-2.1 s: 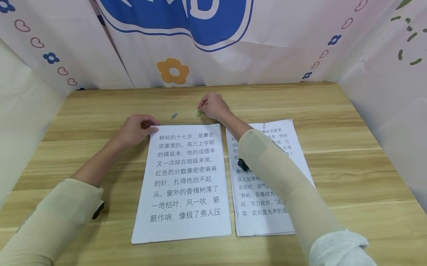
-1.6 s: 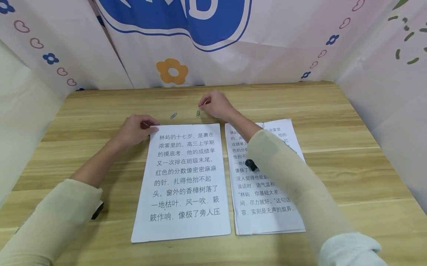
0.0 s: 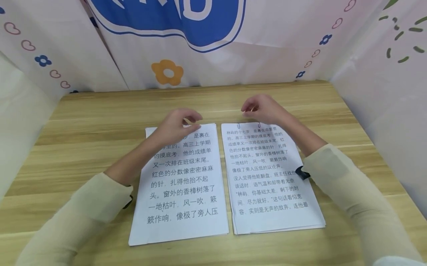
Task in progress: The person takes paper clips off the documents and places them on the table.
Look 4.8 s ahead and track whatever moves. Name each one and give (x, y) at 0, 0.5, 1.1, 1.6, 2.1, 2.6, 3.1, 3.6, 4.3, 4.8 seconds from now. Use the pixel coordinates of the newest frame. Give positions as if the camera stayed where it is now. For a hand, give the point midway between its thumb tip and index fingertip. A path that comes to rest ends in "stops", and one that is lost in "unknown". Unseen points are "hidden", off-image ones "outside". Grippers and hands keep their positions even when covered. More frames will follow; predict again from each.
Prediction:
left hand: (195, 123) (209, 124) (220, 122) (223, 119) (224, 123) (225, 125) (225, 125) (225, 123) stops
right hand: (237, 114) (250, 118) (264, 120) (266, 120) (266, 121) (266, 123) (267, 122) (267, 119) (252, 113) (240, 116)

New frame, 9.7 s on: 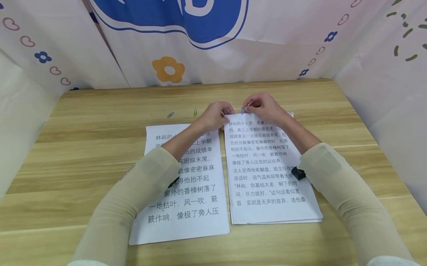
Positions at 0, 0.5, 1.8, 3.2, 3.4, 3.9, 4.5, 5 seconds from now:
right hand: (238, 109) (239, 106) (239, 104) (238, 104) (239, 104) (245, 103) (250, 103) (256, 109)

